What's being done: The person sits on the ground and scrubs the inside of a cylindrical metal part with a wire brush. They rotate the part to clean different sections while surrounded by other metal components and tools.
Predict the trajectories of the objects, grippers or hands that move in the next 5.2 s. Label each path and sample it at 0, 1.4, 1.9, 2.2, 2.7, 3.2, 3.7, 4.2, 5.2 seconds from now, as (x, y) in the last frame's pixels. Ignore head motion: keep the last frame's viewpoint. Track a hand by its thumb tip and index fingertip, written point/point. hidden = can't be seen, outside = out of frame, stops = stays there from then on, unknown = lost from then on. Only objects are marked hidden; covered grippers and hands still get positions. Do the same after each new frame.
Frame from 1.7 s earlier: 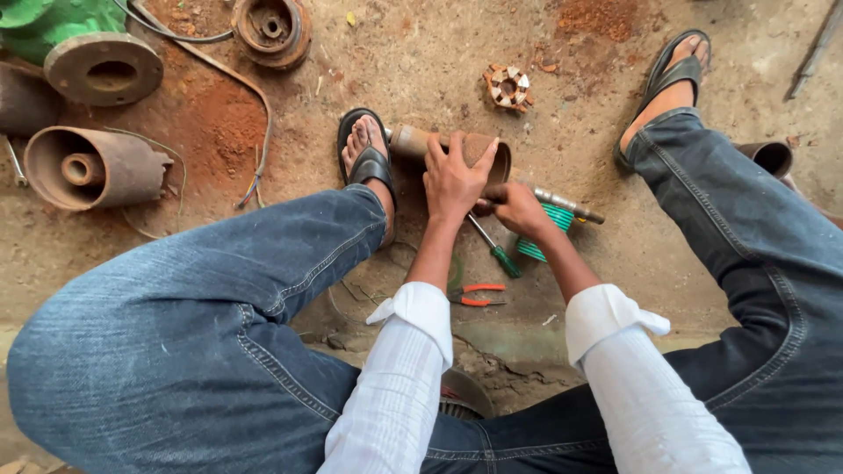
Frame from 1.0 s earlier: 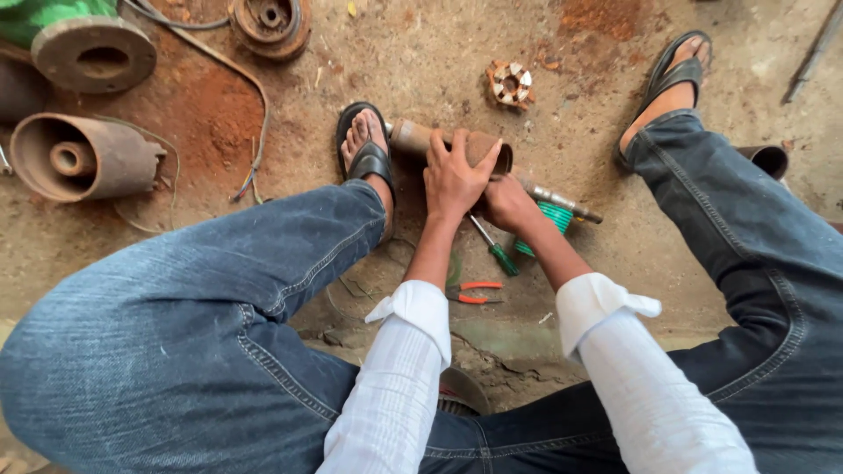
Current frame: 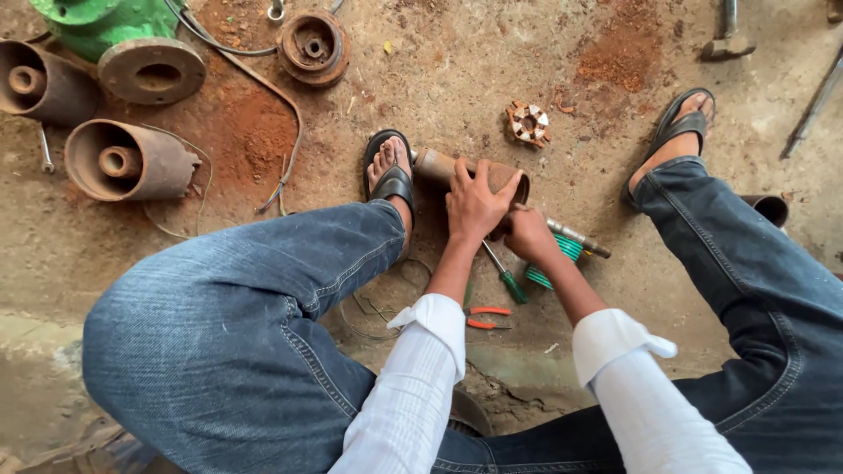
small wire brush: (512, 208) (496, 217) (498, 221) (508, 215) (501, 214) (500, 217) hidden hidden (509, 211)
right hand: (506, 236)/(496, 234) (505, 229)/(485, 221) (505, 234)/(491, 227) (508, 234)/(511, 232) (500, 234)/(496, 224) (494, 235)/(489, 221) (494, 231)/(495, 222) (497, 223)/(494, 217) (515, 227)/(514, 227)

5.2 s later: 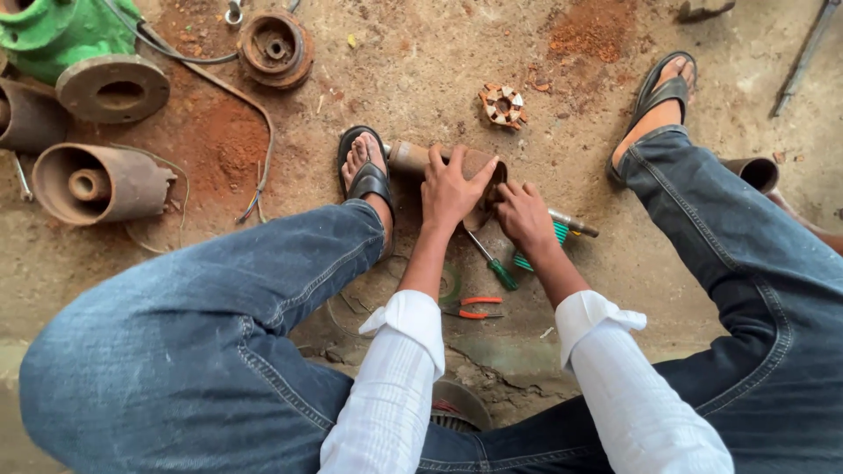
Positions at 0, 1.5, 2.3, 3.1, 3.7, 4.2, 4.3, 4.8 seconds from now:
small wire brush: (493, 198) (494, 192) (490, 200) (492, 192) (480, 191) (524, 179) (529, 184) (485, 208)
right hand: (500, 214)/(499, 214) (497, 203)/(497, 203) (498, 211)/(497, 208) (492, 213)/(494, 207) (492, 213)/(494, 212) (530, 191)/(517, 176) (544, 192)/(530, 176) (494, 219)/(479, 215)

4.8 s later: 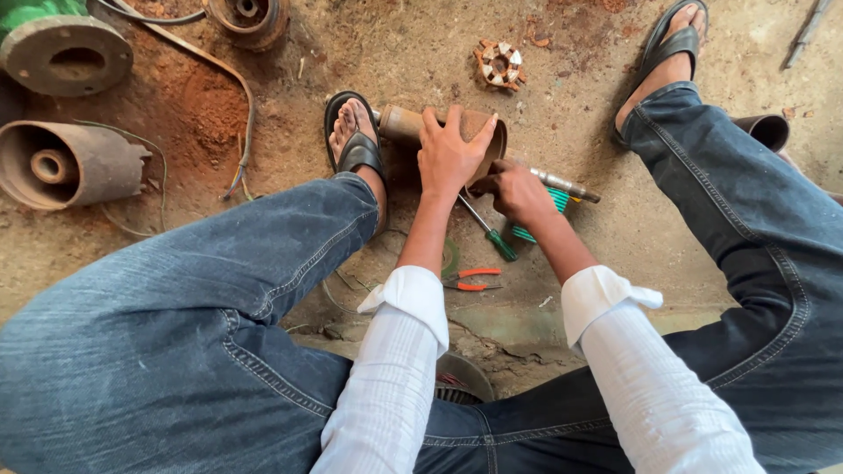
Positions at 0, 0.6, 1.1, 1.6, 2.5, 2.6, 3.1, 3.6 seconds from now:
small wire brush: (485, 182) (502, 166) (481, 174) (497, 161) (490, 169) (503, 160) (496, 166) (493, 157)
right hand: (495, 193)/(479, 189) (506, 176)/(505, 177) (499, 189)/(496, 189) (494, 181)/(492, 181) (487, 181)/(489, 180) (503, 175)/(505, 179) (497, 177)/(498, 179) (490, 173)/(493, 177)

